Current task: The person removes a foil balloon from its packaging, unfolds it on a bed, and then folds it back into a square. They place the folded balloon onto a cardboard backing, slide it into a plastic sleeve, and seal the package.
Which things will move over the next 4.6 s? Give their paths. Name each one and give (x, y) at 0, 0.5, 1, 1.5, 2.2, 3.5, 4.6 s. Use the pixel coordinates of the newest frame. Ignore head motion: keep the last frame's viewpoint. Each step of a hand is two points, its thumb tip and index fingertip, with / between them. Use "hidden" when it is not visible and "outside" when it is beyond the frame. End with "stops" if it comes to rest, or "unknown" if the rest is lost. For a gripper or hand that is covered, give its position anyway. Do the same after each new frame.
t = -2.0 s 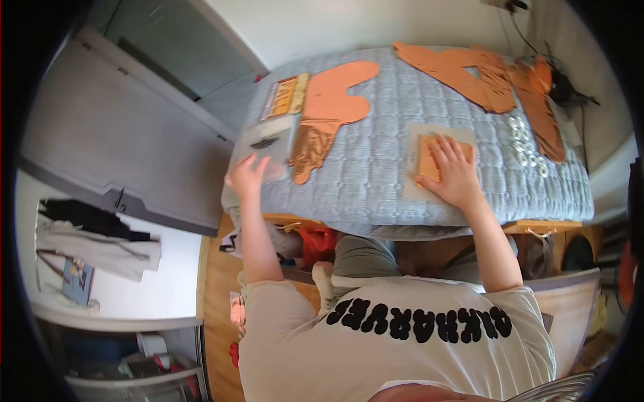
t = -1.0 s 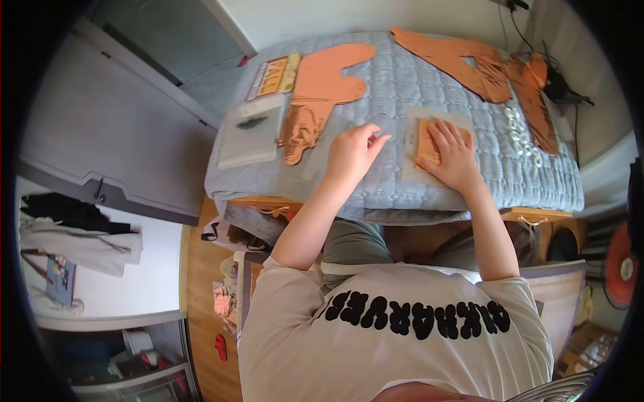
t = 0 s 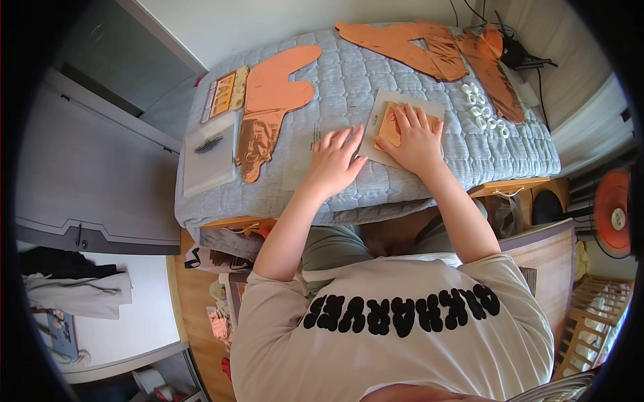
folded rose-gold foil balloon: (407, 135) (408, 135) (415, 135) (403, 134) (394, 138) (381, 145) hidden
grey cardboard backing: (404, 135) (406, 135) (410, 136) (399, 134) (393, 137) (377, 143) hidden
clear plastic sleeve with warning text: (322, 156) (337, 150) (347, 144) (355, 138) hidden (360, 144) (347, 146)
left hand: (364, 161)/(361, 129) (377, 140)/(363, 111) (384, 144)/(382, 115) (382, 141)/(382, 109) unknown

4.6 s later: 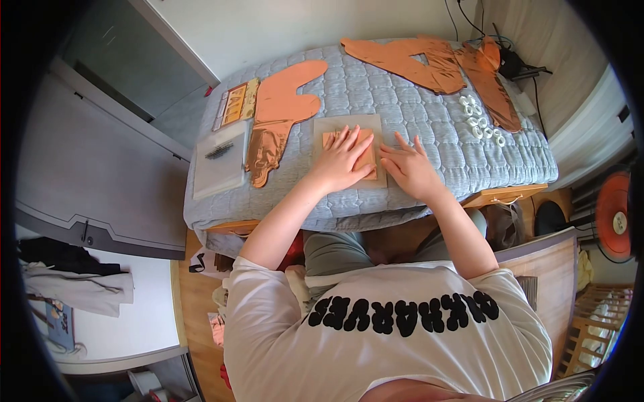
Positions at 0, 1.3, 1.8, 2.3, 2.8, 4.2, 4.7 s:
folded rose-gold foil balloon: hidden (400, 232) (395, 235) (398, 238) (397, 239) (400, 177) (395, 170)
grey cardboard backing: hidden (398, 226) (392, 230) (397, 233) (396, 234) (400, 175) (393, 167)
clear plastic sleeve with warning text: (349, 155) (401, 227) (394, 230) (398, 233) (397, 234) (400, 176) (394, 169)
right hand: (385, 163)/(380, 158) (440, 230)/(431, 232) (433, 234)/(427, 238) (435, 228)/(427, 236) (435, 226)/(426, 235) (442, 190)/(426, 190) (424, 201)/(428, 188)

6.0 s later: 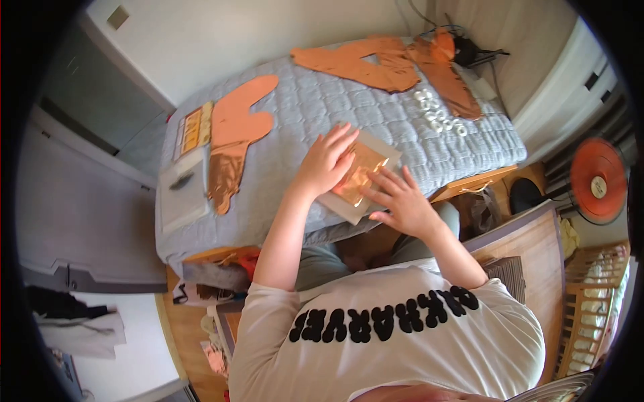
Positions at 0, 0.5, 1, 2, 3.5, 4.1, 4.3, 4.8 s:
thin translucent straw: hidden hidden hidden (485, 91) (414, 154) (391, 158) (388, 157) hidden
right hand: (371, 218)/(363, 188) (462, 127)/(462, 122) (484, 97)/(487, 99) (481, 97)/(484, 91) (427, 157)/(426, 154) (396, 160)/(402, 152) (396, 158)/(401, 152) (396, 176)/(398, 158)

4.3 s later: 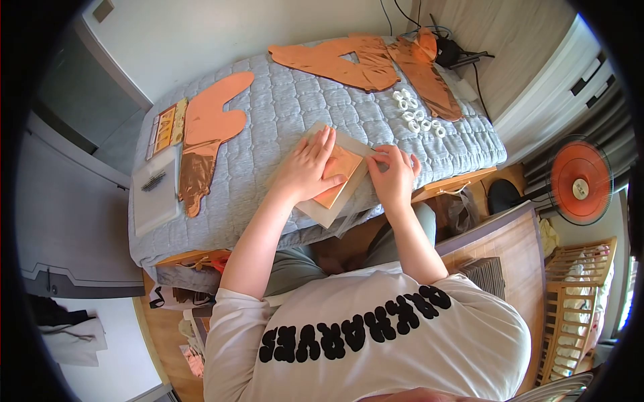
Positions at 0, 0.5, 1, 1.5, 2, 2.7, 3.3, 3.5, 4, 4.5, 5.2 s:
folded rose-gold foil balloon: (335, 173) (334, 175) (329, 144) (328, 145) (324, 163) (331, 185) (325, 194) (323, 192) (321, 190) (323, 197) (327, 206)
grey cardboard backing: (327, 174) (327, 175) (324, 144) (324, 145) (321, 164) (331, 187) (324, 195) (322, 193) (321, 190) (321, 196) (325, 206)
clear plastic sleeve with warning text: (329, 175) (329, 176) (325, 145) (325, 146) (322, 165) (331, 187) (324, 195) (322, 193) (321, 190) (321, 196) (325, 206)
left hand: (342, 179)/(329, 129) (341, 179)/(338, 140) (337, 153)/(344, 118) (337, 153)/(343, 118) (335, 178)/(345, 139) (324, 198)/(327, 171) (300, 241)/(300, 235) (292, 239)/(292, 232) (287, 235)/(286, 224) (283, 236)/(283, 223) (282, 238)/(292, 231)
right hand: (371, 159)/(377, 153) (371, 178)/(373, 159) (335, 188)/(327, 183) (334, 193)/(332, 191) (467, 186)/(454, 194) (378, 210)/(377, 201) (377, 224)/(375, 218) (375, 220)/(373, 217) (372, 215)/(378, 218) (374, 216)/(382, 217) (379, 224)/(376, 227)

